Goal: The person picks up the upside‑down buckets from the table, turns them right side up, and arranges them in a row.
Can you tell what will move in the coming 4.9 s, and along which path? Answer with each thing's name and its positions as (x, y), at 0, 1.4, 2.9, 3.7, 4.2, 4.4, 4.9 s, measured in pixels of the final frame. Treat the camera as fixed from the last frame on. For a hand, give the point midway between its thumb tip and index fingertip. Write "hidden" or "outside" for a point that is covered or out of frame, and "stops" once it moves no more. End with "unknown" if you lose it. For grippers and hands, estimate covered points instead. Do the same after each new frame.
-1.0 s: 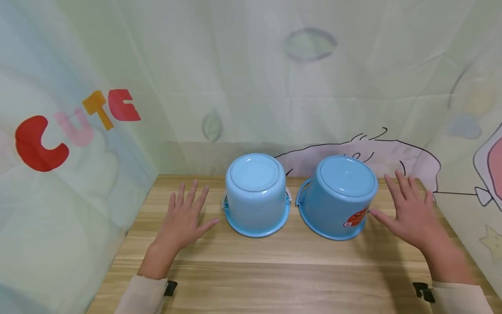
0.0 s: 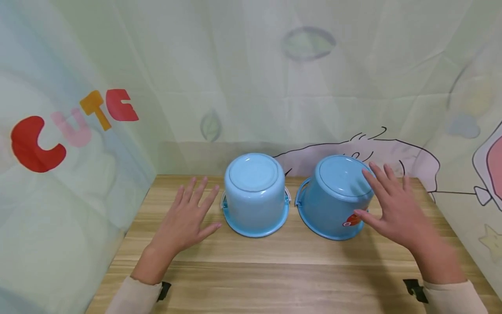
left hand: (212, 204) (225, 224) stops
right hand: (346, 190) (286, 219) (273, 225) stops

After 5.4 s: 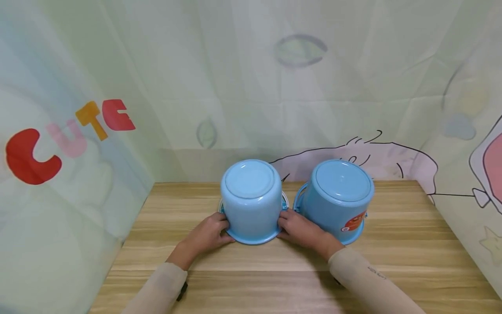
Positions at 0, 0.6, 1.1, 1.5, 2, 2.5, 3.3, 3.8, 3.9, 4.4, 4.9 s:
light blue bucket with white handle: (252, 201) (252, 202) (253, 202) (254, 202) (256, 201) (258, 197) (259, 190) (260, 182) (260, 181) (261, 175) (263, 175)
left hand: (223, 235) (222, 236) (224, 237) (224, 237) (221, 231) (219, 227) (214, 220) (214, 215) (214, 214) (216, 207) (219, 200)
right hand: (269, 231) (270, 233) (272, 233) (273, 233) (277, 230) (280, 227) (283, 220) (286, 214) (286, 214) (289, 210) (293, 203)

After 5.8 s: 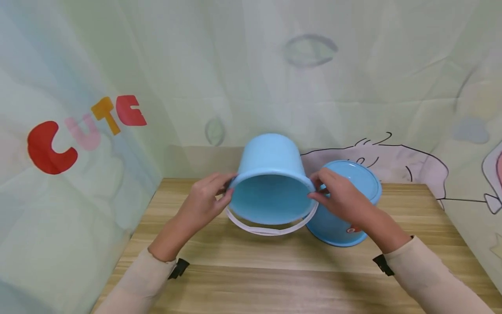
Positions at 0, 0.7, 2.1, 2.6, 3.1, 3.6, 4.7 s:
light blue bucket with white handle: (271, 181) (271, 189) (272, 199) (272, 203) (270, 207) (268, 207) (264, 206)
left hand: (227, 184) (227, 176) (229, 169) (230, 172) (230, 176) stops
right hand: (299, 191) (297, 183) (291, 169) (289, 171) (286, 174) (284, 173) (282, 180)

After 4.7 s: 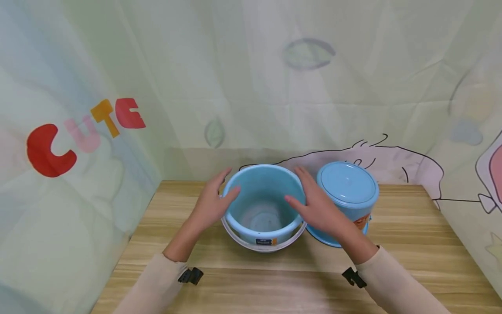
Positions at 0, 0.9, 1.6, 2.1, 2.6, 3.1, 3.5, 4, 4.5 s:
light blue bucket with white handle: (264, 208) (264, 207) (263, 201) (262, 196) (262, 190) (261, 187) stops
left hand: (226, 178) (222, 194) (222, 190) (222, 184) (222, 178) (222, 174) (221, 174) (223, 172) (225, 169)
right hand: (281, 181) (289, 196) (287, 187) (286, 181) (285, 175) (283, 172) (283, 172) (283, 169) (294, 167)

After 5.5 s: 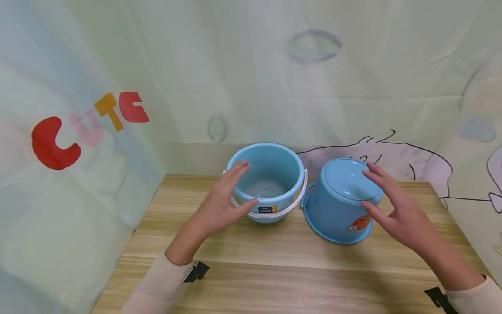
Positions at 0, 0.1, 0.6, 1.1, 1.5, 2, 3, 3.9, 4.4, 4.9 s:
left hand: (245, 183) (248, 186) (269, 205) (299, 230) (309, 238) (309, 239) (302, 235) (302, 233) (302, 231) (303, 227)
right hand: (351, 189) (357, 189) (387, 196) (383, 210) (374, 224) (363, 232) (356, 236) (355, 235) stops

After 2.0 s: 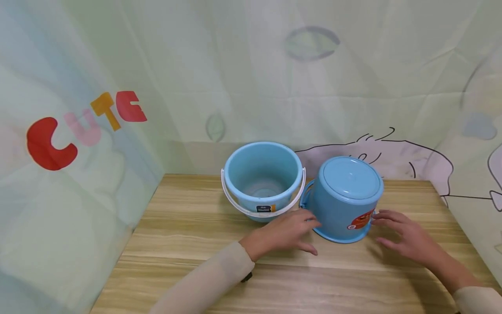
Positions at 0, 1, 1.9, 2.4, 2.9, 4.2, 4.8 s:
left hand: (308, 238) (301, 234) (301, 232) (301, 230) (301, 226) stops

